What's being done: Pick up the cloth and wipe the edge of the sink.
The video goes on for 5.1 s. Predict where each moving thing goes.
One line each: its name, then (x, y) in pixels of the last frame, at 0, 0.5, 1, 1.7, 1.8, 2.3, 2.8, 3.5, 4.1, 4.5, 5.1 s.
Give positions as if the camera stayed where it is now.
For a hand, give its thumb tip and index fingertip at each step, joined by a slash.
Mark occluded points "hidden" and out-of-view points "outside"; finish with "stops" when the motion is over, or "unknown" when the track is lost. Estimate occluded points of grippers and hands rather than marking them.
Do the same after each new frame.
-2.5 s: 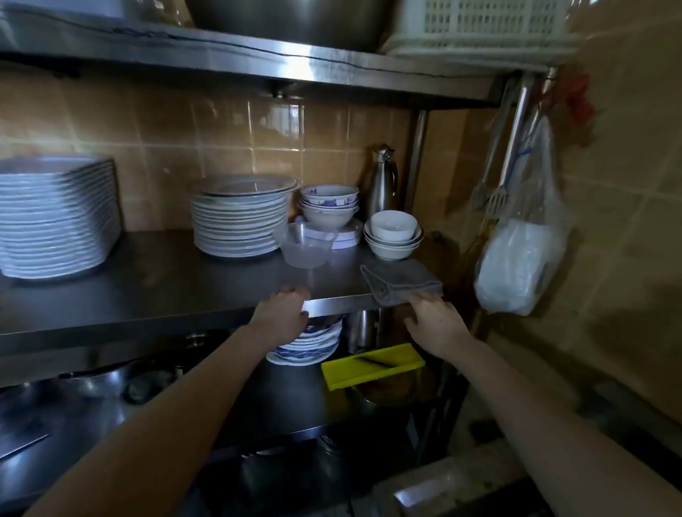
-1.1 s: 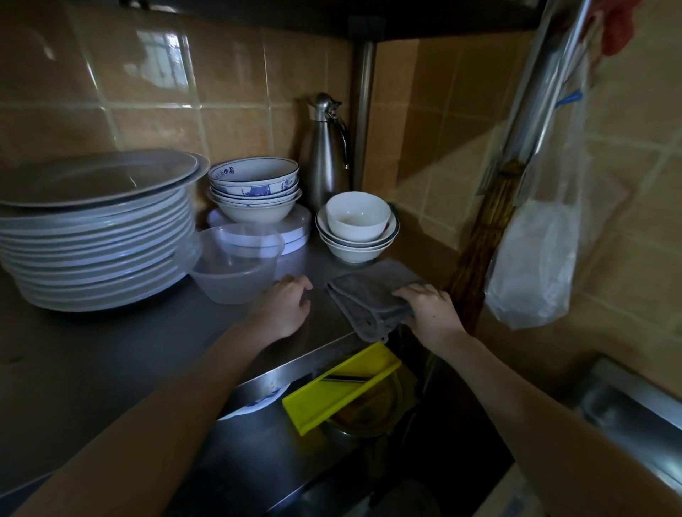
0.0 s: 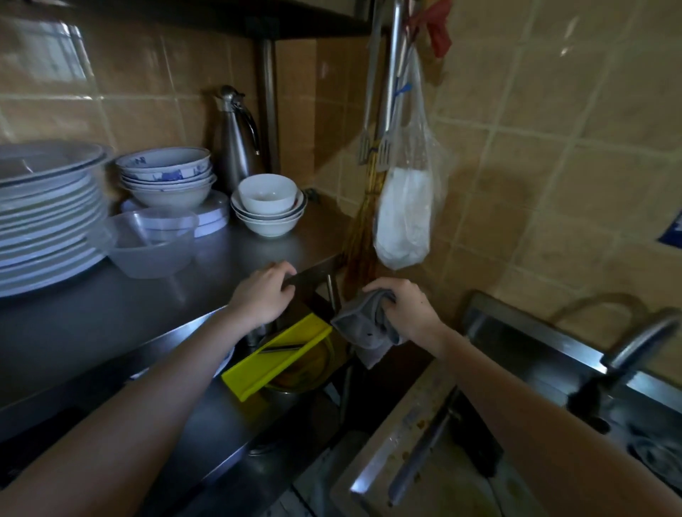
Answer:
grey cloth: (368, 323) (401, 369) (414, 379) (424, 444) (427, 445) (436, 442) (412, 427) (397, 449) (382, 483) (381, 477) (411, 428)
left hand: (291, 285)/(293, 273) (326, 311)/(327, 302) (350, 334)/(352, 326) (346, 448)/(347, 434) (345, 463)/(344, 444) (352, 496)/(353, 454) (353, 495)/(354, 452) (353, 498)/(355, 452) (344, 493)/(342, 448) (340, 497)/(341, 456) (348, 473)/(353, 437)
right hand: (391, 297)/(362, 291) (426, 345)/(402, 349) (424, 377)/(427, 362) (439, 438)/(433, 414) (442, 442)/(435, 418) (450, 440)/(455, 416) (419, 445)/(420, 431) (394, 482)/(387, 442) outside/(375, 496) (394, 515)/(373, 479) (419, 456)/(405, 426)

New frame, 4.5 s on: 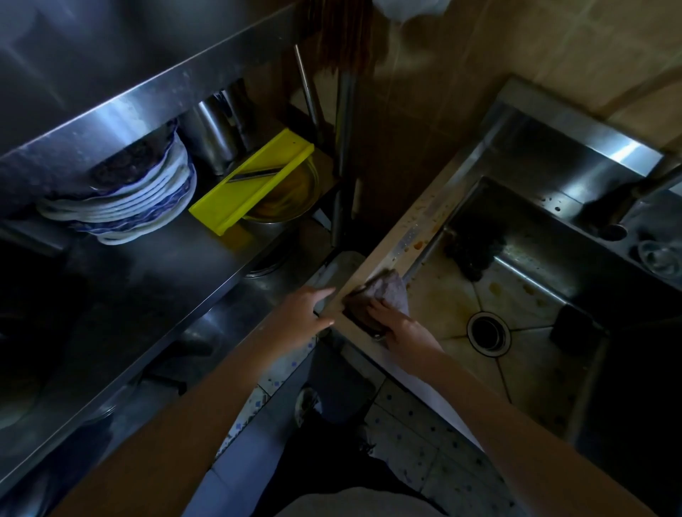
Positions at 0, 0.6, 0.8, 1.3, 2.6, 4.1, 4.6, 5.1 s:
grey cloth: (376, 300) (410, 253) (418, 241) (404, 257) (423, 231) (445, 203) (463, 180) (475, 167)
left hand: (335, 318)/(333, 283) (341, 297)/(345, 264) (348, 290)/(354, 257) (366, 274)/(374, 246) (383, 255)/(388, 229) (405, 228)/(410, 207) (419, 213)/(425, 193) (430, 208)/(436, 185)
right hand: (388, 328)/(368, 300) (416, 277)/(403, 250) (420, 266)/(413, 239) (402, 282)/(398, 253) (422, 264)/(409, 224) (442, 226)/(436, 193) (454, 200)/(451, 171) (472, 186)/(466, 153)

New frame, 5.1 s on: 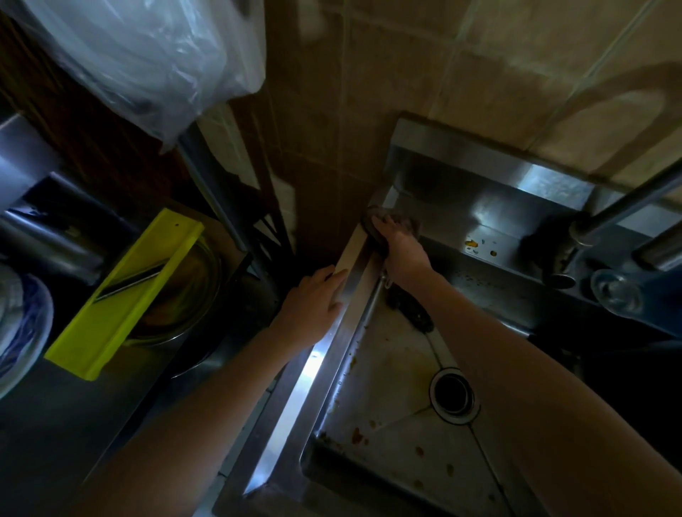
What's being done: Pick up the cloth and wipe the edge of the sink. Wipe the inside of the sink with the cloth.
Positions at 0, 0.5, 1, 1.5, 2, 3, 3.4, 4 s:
grey cloth: (389, 226) (419, 231) (500, 251) (478, 244) (472, 242) (456, 333) (559, 374) outside
left hand: (342, 298)/(344, 265) (352, 300)/(362, 265) (379, 298)/(388, 266) (376, 296)/(389, 267) (383, 301)/(389, 270) (395, 341)/(406, 305) (445, 373)/(458, 337) (548, 376)/(555, 339)
right hand: (391, 249)/(374, 210) (415, 274)/(409, 224) (501, 282)/(495, 245) (456, 278)/(458, 229) (454, 287)/(455, 230) (482, 338)/(474, 307) (581, 384)/(575, 347) outside

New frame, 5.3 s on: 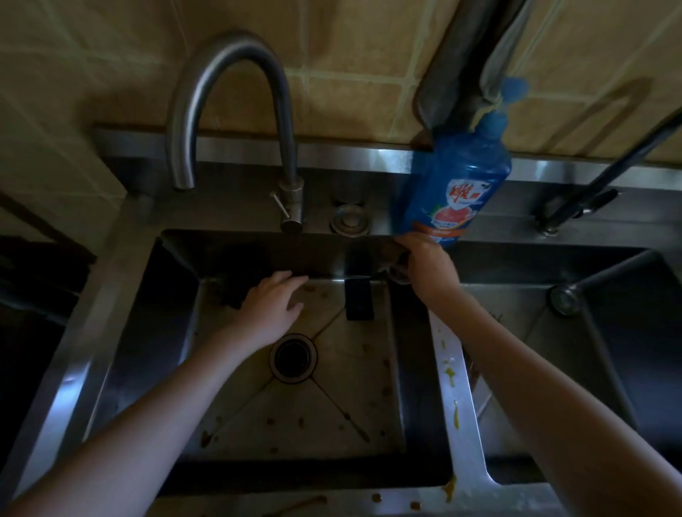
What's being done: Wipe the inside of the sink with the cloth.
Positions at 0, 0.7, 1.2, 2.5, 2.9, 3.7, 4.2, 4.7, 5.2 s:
grey cloth: (403, 259) (438, 267) (438, 281) (447, 341) (458, 381) (472, 463) (475, 473) (403, 509) (302, 514)
left hand: (305, 300)/(308, 270) (317, 310)/(319, 280) (323, 320)/(325, 291) (342, 362)/(348, 331) (344, 380)/(351, 349) (324, 462)/(332, 423) (322, 494)/(326, 452) outside/(276, 496) outside/(169, 514)
right hand: (397, 260)/(391, 242) (422, 273)/(420, 260) (427, 302)/(422, 283) (440, 356)/(432, 335) (449, 399)/(440, 377) (458, 483)/(449, 458) (468, 495)/(455, 467) outside/(386, 500) outside/(287, 504)

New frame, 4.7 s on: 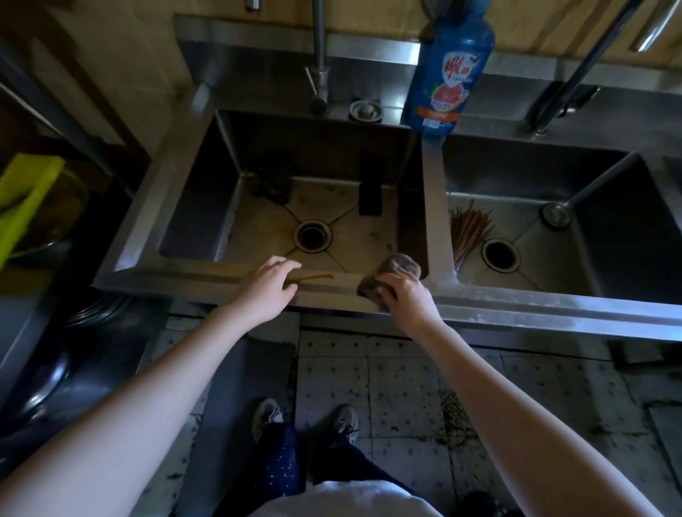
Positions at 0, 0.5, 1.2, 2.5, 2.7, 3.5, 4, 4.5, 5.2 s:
grey cloth: (389, 277) (318, 271) (255, 266) (178, 258) (195, 259) (294, 268) (230, 264) (175, 258) (280, 267)
left hand: (296, 280)/(300, 259) (224, 280)/(229, 259) (187, 276)/(193, 254) (101, 286)/(105, 265) (107, 286)/(112, 267) (159, 272)/(164, 251) (145, 265)/(148, 245) (102, 271)/(104, 251) (170, 259)/(173, 240)
right hand: (382, 285)/(378, 275) (310, 281)/(307, 269) (244, 277)/(244, 270) (169, 269)/(167, 267) (187, 271)/(187, 268) (292, 282)/(289, 272) (227, 277)/(222, 269) (172, 270)/(166, 262) (277, 280)/(271, 270)

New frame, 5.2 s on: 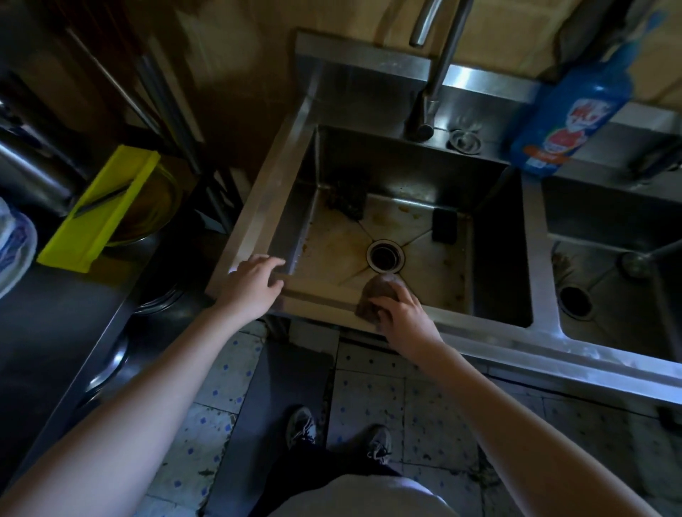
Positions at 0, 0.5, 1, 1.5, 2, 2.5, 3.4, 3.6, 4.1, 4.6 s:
grey cloth: (382, 295) (468, 315) (516, 322) (453, 311) (381, 294) (309, 263) (272, 255) (281, 242) (301, 204) (281, 262)
left hand: (281, 277)/(282, 257) (356, 286)/(356, 264) (404, 288)/(404, 266) (378, 287)/(378, 266) (318, 253)/(319, 234) (260, 220)/(263, 205) (248, 216)/(249, 200) (252, 210)/(252, 195) (254, 211)/(251, 192) (263, 207)/(260, 184)
right hand: (380, 309)/(370, 297) (465, 332)/(454, 317) (512, 343)/(500, 326) (457, 328)/(442, 314) (388, 307)/(370, 296) (321, 271)/(307, 260) (279, 253)/(276, 247) (287, 241)/(288, 227) (302, 204)/(302, 196) (282, 272)/(278, 268)

